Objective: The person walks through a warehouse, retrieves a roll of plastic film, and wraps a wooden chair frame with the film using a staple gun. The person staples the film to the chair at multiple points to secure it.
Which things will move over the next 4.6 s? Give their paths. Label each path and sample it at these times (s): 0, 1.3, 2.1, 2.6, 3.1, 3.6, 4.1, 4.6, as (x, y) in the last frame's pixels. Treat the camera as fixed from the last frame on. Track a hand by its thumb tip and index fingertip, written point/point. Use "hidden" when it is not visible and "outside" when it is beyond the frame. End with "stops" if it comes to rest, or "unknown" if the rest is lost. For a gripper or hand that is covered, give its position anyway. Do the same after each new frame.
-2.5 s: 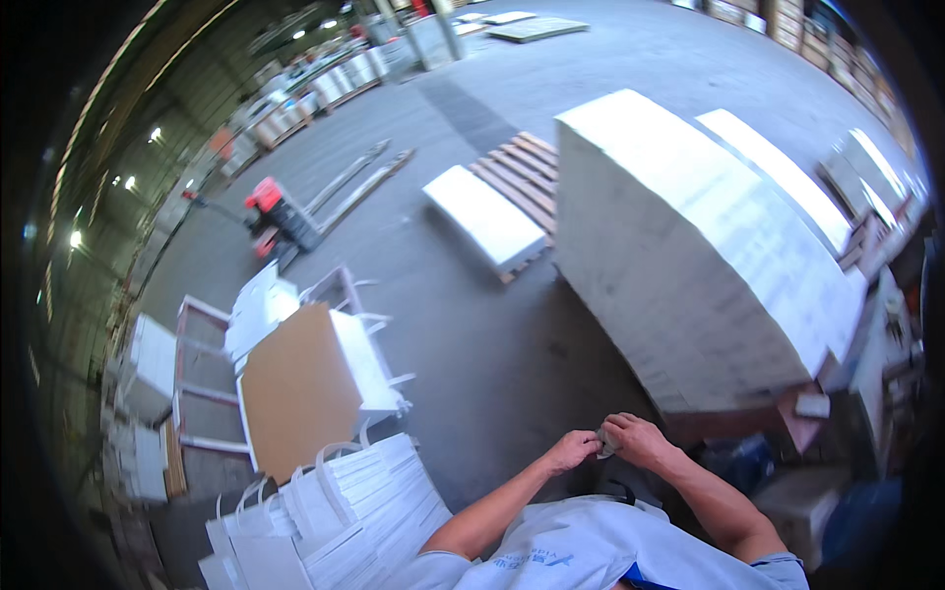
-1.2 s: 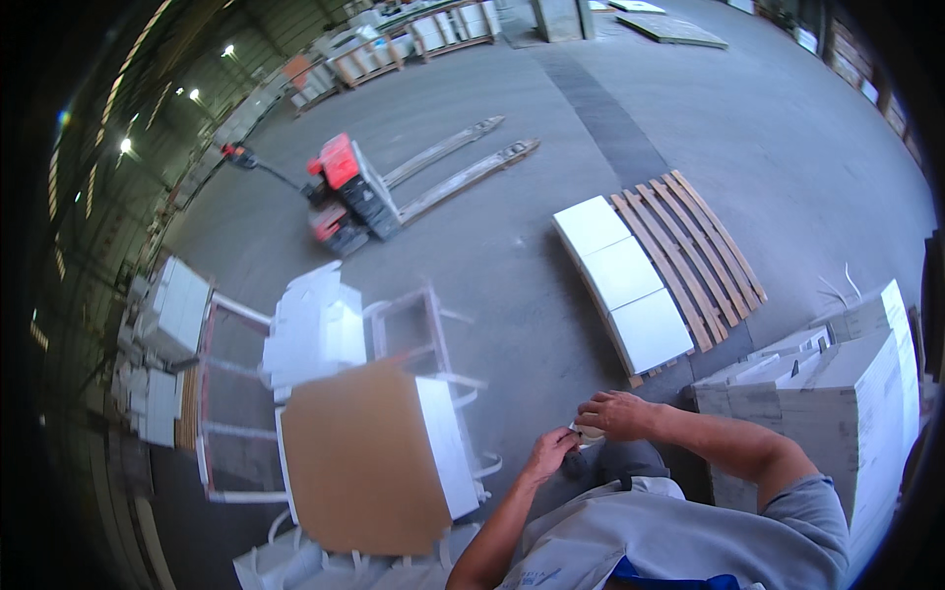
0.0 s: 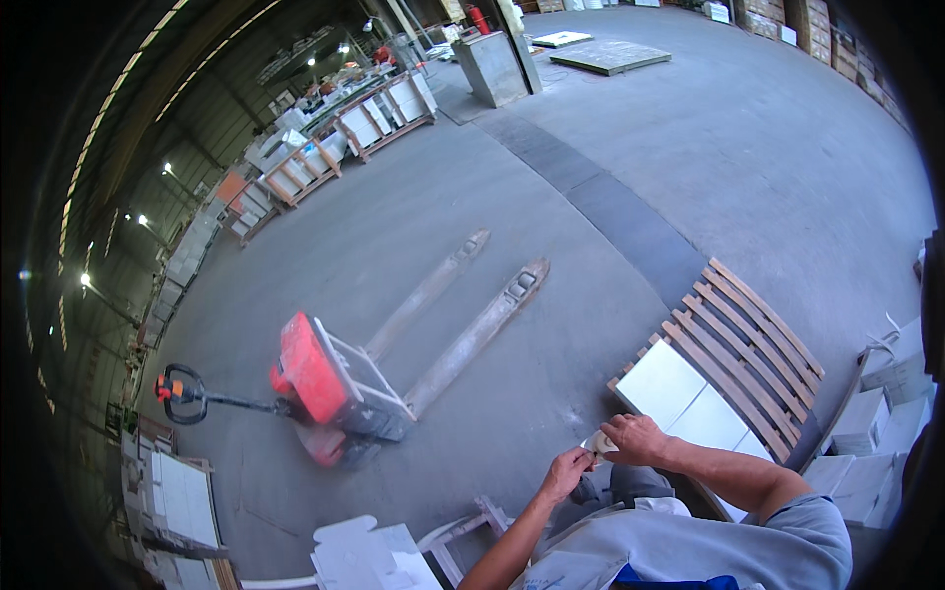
clear water bottle with white lid: (598, 444) (596, 184) (667, 111) (694, 87) (712, 76) (692, 91) (680, 83) (685, 59)
left hand: (590, 454)/(594, 462) (600, 187)/(599, 172) (668, 112)/(670, 105) (690, 89)/(690, 90) (708, 75)/(706, 79) (690, 89)/(687, 92) (679, 83)/(679, 83) (686, 60)/(686, 59)
right hand: (605, 455)/(608, 432) (587, 197)/(603, 186) (661, 116)/(671, 114) (690, 87)/(700, 85) (710, 77)/(716, 74) (746, 117)/(748, 120) (747, 86)/(748, 88) (737, 75)/(738, 78)

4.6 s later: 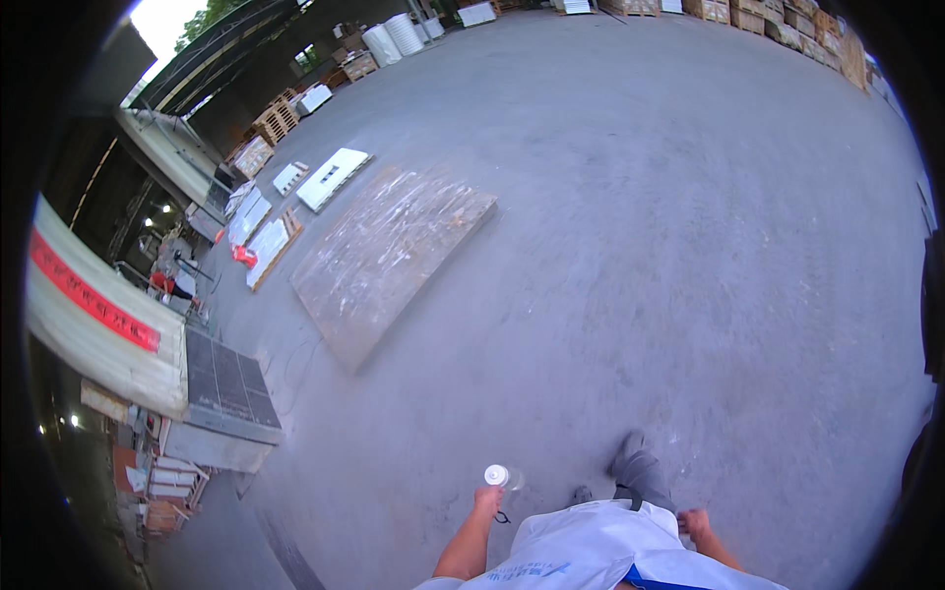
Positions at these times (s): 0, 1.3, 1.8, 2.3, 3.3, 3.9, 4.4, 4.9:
clear water bottle with white lid: (501, 478) (498, 169) (500, 139) (491, 97) (483, 65) (484, 55) (480, 45) (480, 41)
left hand: (503, 488)/(502, 491) (500, 173)/(499, 172) (501, 140)/(502, 140) (492, 99)/(492, 98) (483, 66)/(483, 65) (485, 55)/(485, 55) (479, 45)/(480, 45) (479, 42)/(480, 41)
right hand: (679, 514)/(678, 516) (629, 206)/(629, 208) (571, 87)/(572, 91) (578, 106)/(580, 109) (546, 71)/(548, 74) (524, 34)/(525, 35) (528, 50)/(529, 52) (515, 28)/(516, 29)

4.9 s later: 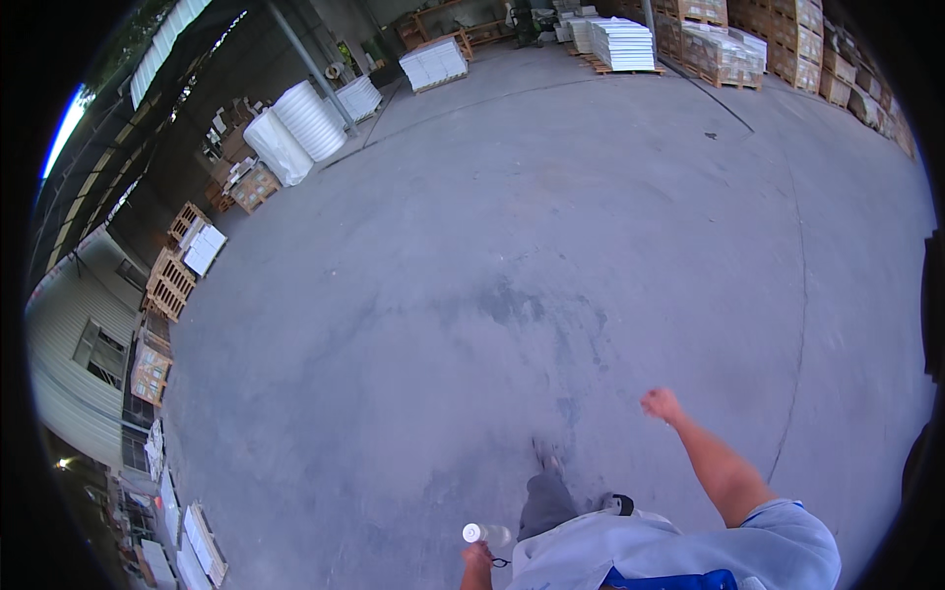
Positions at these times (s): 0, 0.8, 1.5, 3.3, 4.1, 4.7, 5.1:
clear water bottle with white lid: (483, 534) (447, 291) (455, 191) (458, 90) (463, 67) (470, 57) (471, 51)
left hand: (481, 539)/(485, 542) (447, 295)/(450, 295) (453, 189)/(457, 194) (458, 90)/(460, 90) (463, 67)/(464, 67) (470, 57)/(471, 57) (472, 51)/(472, 51)
right hand: (644, 402)/(646, 405) (625, 331)/(620, 330) (562, 184)/(564, 186) (505, 64)/(505, 65) (516, 69)/(517, 70) (506, 48)/(506, 49) (513, 52)/(512, 54)

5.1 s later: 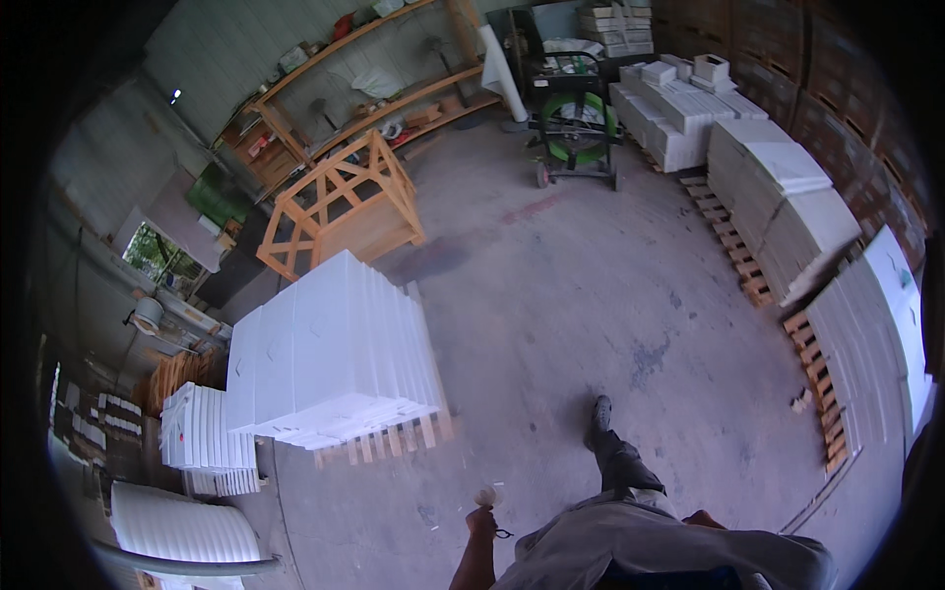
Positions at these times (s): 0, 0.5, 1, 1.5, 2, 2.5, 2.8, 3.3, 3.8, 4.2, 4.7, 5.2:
clear water bottle with white lid: (487, 499) (469, 392) (434, 279) (423, 214) (411, 177) (399, 142) (392, 117) (383, 109) (362, 114) (342, 121) (301, 136) (259, 145)
left hand: (490, 506)/(492, 509) (475, 397)/(476, 400) (438, 284)/(434, 286) (420, 217)/(421, 218) (408, 180)/(406, 180) (398, 144)/(400, 145) (392, 118)/(395, 119) (381, 109)/(383, 112) (364, 113)/(366, 115) (343, 117)/(346, 118) (317, 144)/(321, 146) (320, 166)/(324, 166)
right hand: (683, 514)/(678, 520) (591, 264)/(591, 268) (592, 300)/(594, 307) (539, 191)/(542, 193) (502, 166)/(504, 168) (499, 145)/(501, 146) (454, 113)/(455, 115) (388, 107)/(386, 108) (364, 113)/(360, 115) (346, 121)/(341, 125) (302, 136)/(300, 137) (258, 145)/(257, 145)

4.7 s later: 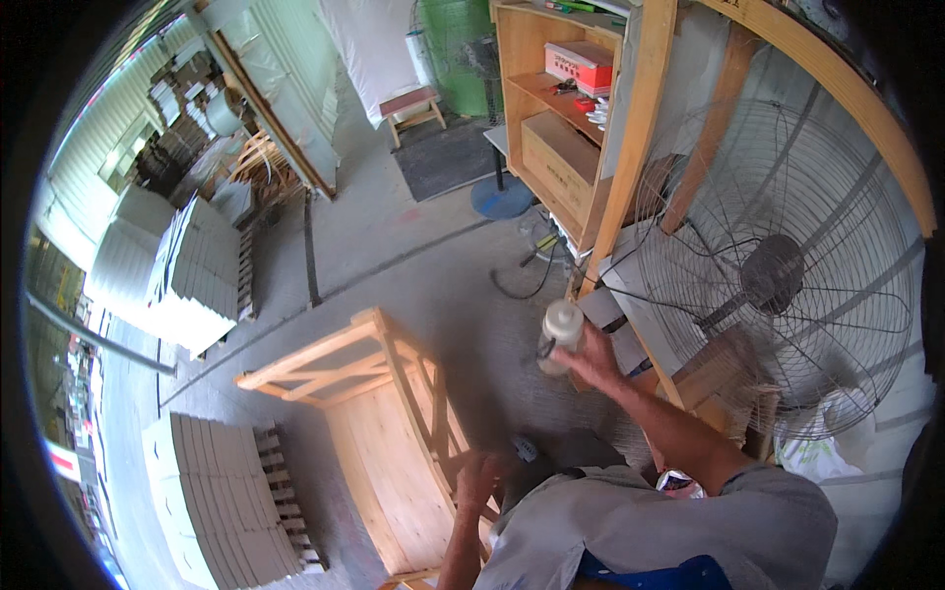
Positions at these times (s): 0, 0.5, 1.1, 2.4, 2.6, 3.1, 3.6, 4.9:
clear water bottle with white lid: (560, 336) (538, 89) (543, 64) hidden hidden hidden hidden hidden
left hand: (493, 457)/(497, 463) (441, 459)/(448, 464) (450, 444)/(452, 449) (474, 449)/(482, 453) (490, 462)/(495, 463) (553, 488)/(562, 484) (618, 513)/(621, 503) (737, 502)/(738, 492)
right hand: (555, 352)/(564, 323) (529, 89)/(537, 81) (538, 64)/(551, 57) (591, 282)/(586, 268) (585, 281)/(586, 274) (527, 329)/(531, 327) (478, 432)/(477, 426) outside

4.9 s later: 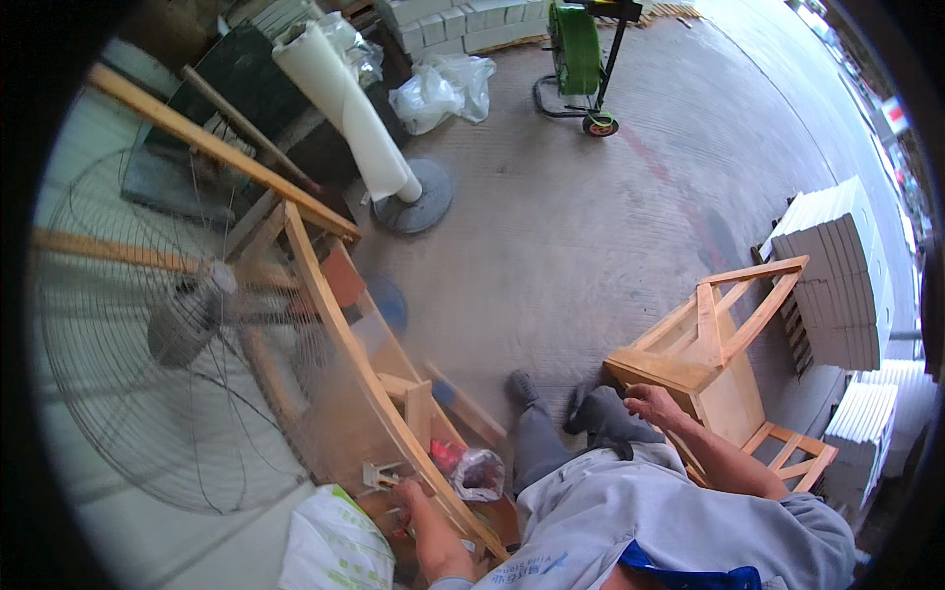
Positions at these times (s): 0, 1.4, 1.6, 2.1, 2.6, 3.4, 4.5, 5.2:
metal staple gun with yellow grip: (382, 476) (521, 121) (512, 123) (499, 119) (514, 97) hidden hidden hidden
crumpled translucent plastic film sheet: (442, 91) (442, 91) (442, 91) (443, 93) (465, 66) (542, 46) (741, 306) (859, 229)
left hand: (405, 479)/(407, 488) (482, 104)/(481, 112) (452, 107)/(452, 120) (431, 106)/(436, 116) (497, 101)/(496, 109) (516, 54)/(518, 61) (618, 162)/(609, 185) (791, 116)/(789, 114)
right hand: (628, 402)/(627, 396) (532, 112)/(526, 118) (521, 115)/(517, 122) (501, 115)/(500, 122) (515, 89)/(510, 105) (578, 48)/(573, 63) (760, 394)/(769, 380) unknown

